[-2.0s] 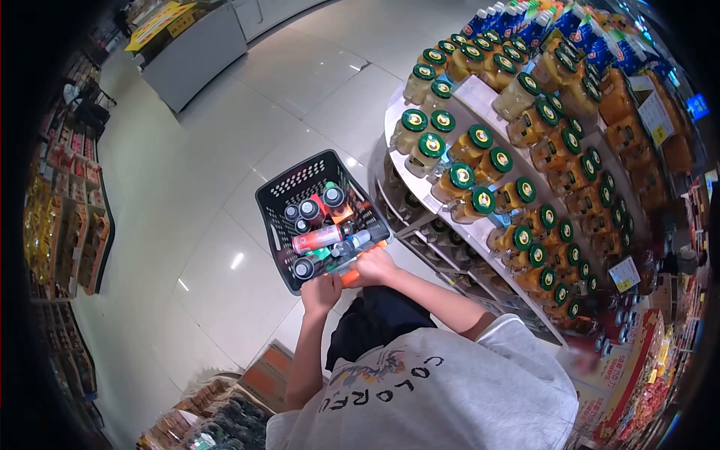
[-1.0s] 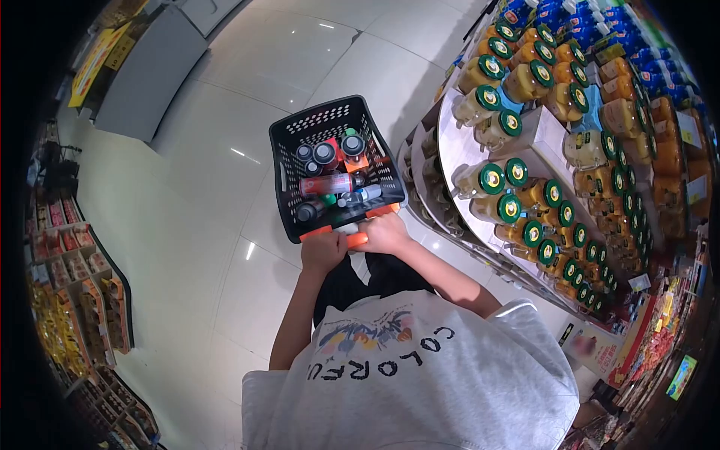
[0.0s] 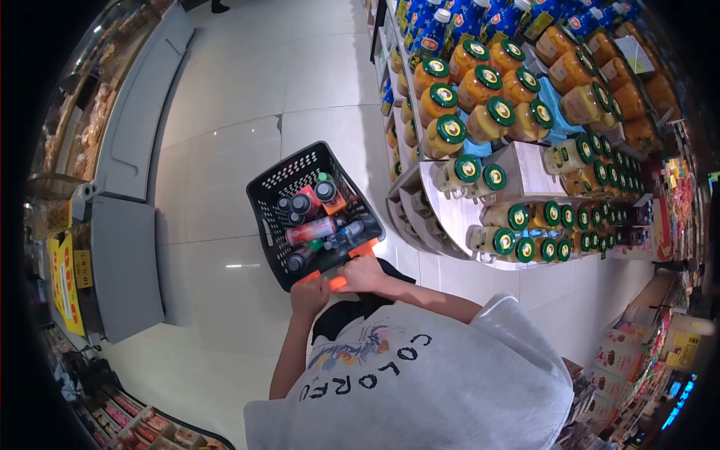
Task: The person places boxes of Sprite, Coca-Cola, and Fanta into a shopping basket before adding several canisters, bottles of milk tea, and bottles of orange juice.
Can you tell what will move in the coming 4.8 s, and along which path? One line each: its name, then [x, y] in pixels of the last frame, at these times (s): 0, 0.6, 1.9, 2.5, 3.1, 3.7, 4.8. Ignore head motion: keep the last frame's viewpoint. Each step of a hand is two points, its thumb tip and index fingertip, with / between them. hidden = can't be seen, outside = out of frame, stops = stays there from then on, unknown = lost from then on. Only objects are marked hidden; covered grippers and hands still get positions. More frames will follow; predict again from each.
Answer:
black shopping basket with orange handle: [314, 216] [303, 180] [302, 134] stops
blue drink bottle with white cap: hidden [418, 28] [418, 28] [418, 28] [422, 28] [407, 13] [278, 72]
blue drink bottle with white cap: [429, 37] [429, 37] [429, 37] [429, 37] [426, 38] [425, 38] [310, 73]
left hand: [326, 279]/[320, 287] [284, 212]/[277, 222] [271, 126]/[265, 134] [318, 39]/[319, 38] [438, 20]/[433, 12] [421, 4]/outside [280, 59]/[275, 55]
right hand: [338, 294]/[350, 278] [293, 231]/[309, 221] [275, 134]/[291, 132] [387, 45]/[395, 45] [429, 26]/[448, 29] [434, 24]/[443, 28] [309, 68]/[314, 60]

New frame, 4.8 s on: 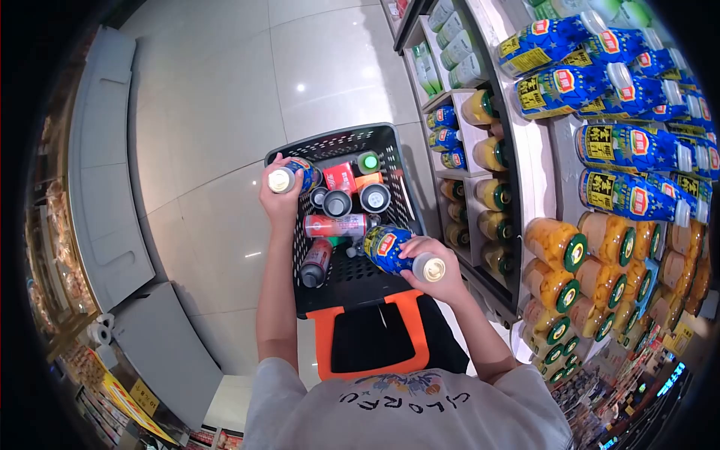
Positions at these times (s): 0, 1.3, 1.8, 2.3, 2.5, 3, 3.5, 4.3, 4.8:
blue drink bottle with white cap: [297, 177] [329, 155] stops
blue drink bottle with white cap: [395, 252] [393, 238] [389, 230] [390, 235] [392, 246] [389, 236] [388, 226] [390, 221] [400, 256]
left hand: [300, 170]/[284, 162] [328, 151]/[319, 138] [303, 186]/[285, 163] [282, 308]/[275, 297] [301, 314]/[296, 303] [311, 325]/[305, 315] [299, 340]/[293, 330] [297, 314]/[293, 304] [335, 324]/[331, 314]
right hand: [402, 273]/[412, 256] [394, 253]/[400, 237] [394, 227]/[400, 211] [399, 245]/[403, 229] [405, 259]/[410, 244] [395, 230]/[403, 211] [390, 208]/[400, 189] [384, 200]/[392, 179] [417, 260]/[426, 248]

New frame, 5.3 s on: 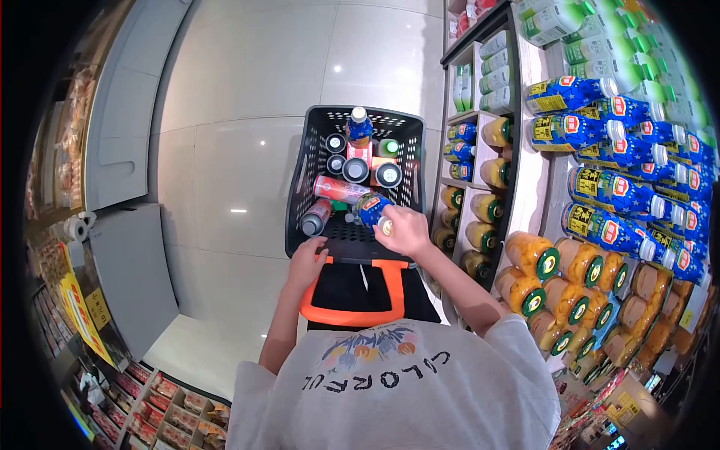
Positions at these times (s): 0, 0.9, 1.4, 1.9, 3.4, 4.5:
black shopping basket with orange handle: [356, 183] [356, 186] [356, 186] [364, 200] [377, 125] [385, 28]
blue drink bottle with white cap: [374, 211] [341, 215] [341, 218] [343, 86] stops
left hand: [326, 250]/[324, 236] [329, 238]/[329, 220] [328, 254]/[334, 225] [355, 330]/[351, 308] [360, 239]/[344, 226] [362, 106]/[349, 91]
right hand: [378, 229]/[387, 218] [330, 244]/[329, 226] [332, 260]/[337, 239] [360, 330]/[364, 305] [375, 213]/[383, 224] [383, 74]/[390, 91]

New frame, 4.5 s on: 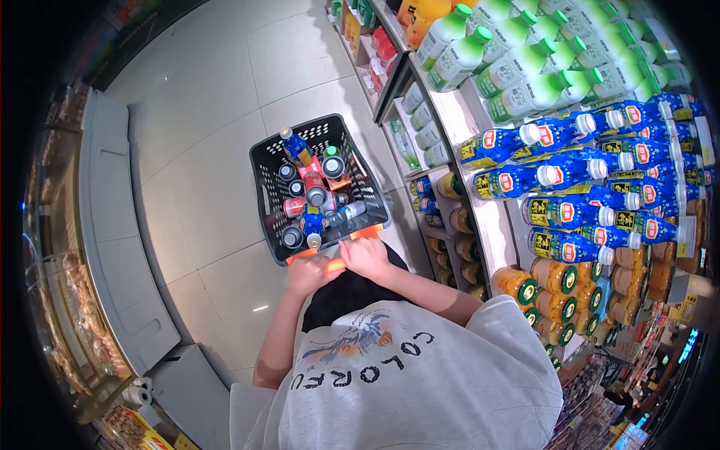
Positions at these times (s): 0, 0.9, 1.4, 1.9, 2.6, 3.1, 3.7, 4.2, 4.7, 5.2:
black shopping basket with orange handle: [318, 189] [312, 147] [313, 141] [307, 140] [281, 138] [270, 135] [270, 137] [272, 134] [286, 140] [304, 151]
white and green bottle with green cap: [458, 61] [458, 61] [460, 66] [466, 57] [279, 125] [266, 151] [261, 151] [259, 147] [261, 140] [261, 140]
left hand: [339, 274]/[324, 267] [314, 236]/[314, 236] [306, 225]/[309, 229] [307, 228]/[307, 230] [300, 232]/[299, 229] [293, 229]/[296, 229] [298, 234]/[297, 228] [298, 233]/[296, 228] [314, 254]/[307, 242] [314, 249]/[302, 245]
right hand: [341, 247]/[352, 254] [474, 35]/[501, 35] [476, 40]/[496, 44] [474, 23]/[494, 23] [280, 128]/[287, 113] [271, 165]/[269, 151] [267, 169]/[264, 155] [260, 172]/[253, 157] [340, 209]/[342, 205] [335, 243]/[339, 236]

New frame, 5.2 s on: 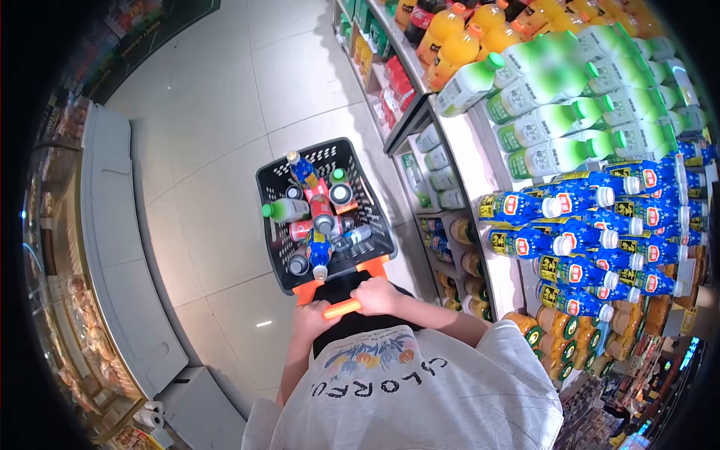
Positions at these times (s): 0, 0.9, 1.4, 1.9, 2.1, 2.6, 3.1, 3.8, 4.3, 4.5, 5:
black shopping basket with orange handle: [325, 215] [320, 193] [311, 163] [302, 132] [302, 123] [297, 103] [296, 87] [292, 74] stops
left hand: [339, 314]/[327, 310] [321, 276]/[307, 268] [298, 219]/[283, 214] [282, 158]/[273, 151] [279, 134]/[267, 130] [272, 94]/[259, 96] [269, 68]/[260, 67] [267, 38]/[265, 41] outside outside outside
right hand: [360, 310]/[363, 302] [341, 264]/[347, 261] [317, 209]/[322, 206] [299, 149]/[304, 146] [297, 130]/[301, 128] [289, 89]/[295, 87] [287, 65]/[291, 62] [285, 45]/[289, 43] outside outside outside

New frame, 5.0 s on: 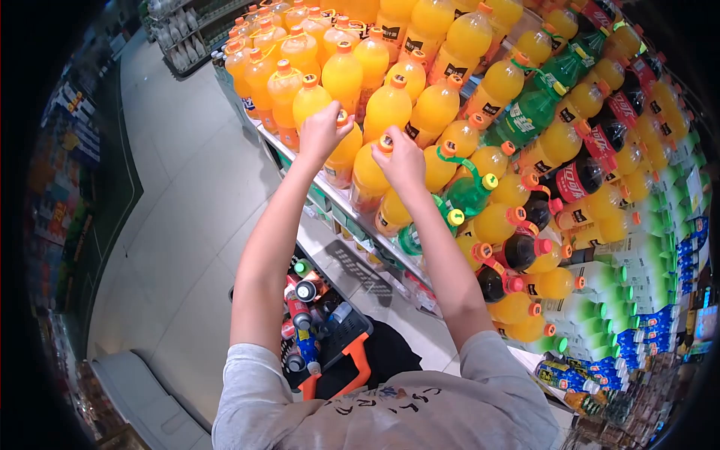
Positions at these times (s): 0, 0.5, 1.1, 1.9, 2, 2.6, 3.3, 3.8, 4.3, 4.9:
large orange juice bottle: [342, 148] [335, 150] [258, 248] [274, 311] [279, 315] [305, 318] [330, 313] [325, 307] stops
large orange juice bottle: [372, 173] [376, 170] [371, 159] [275, 266] [277, 266] [285, 273] [286, 287] [283, 280] stops
left hand: [353, 117]/[338, 114] [335, 117]/[323, 116] [238, 228]/[228, 229] [270, 313]/[263, 315] [276, 317]/[268, 320] [308, 326]/[301, 328] [340, 319]/[336, 317] [333, 306]/[325, 301] [324, 289]/[313, 286] [299, 407]/[291, 404]
right hand: [374, 147]/[388, 139] [377, 143]/[389, 135] [371, 122]/[386, 112] [268, 265]/[270, 258] [269, 266]/[271, 258] [279, 277]/[279, 269] [287, 293]/[280, 287] [277, 286]/[276, 272] [330, 274]/[337, 278] [348, 342]/[350, 338]

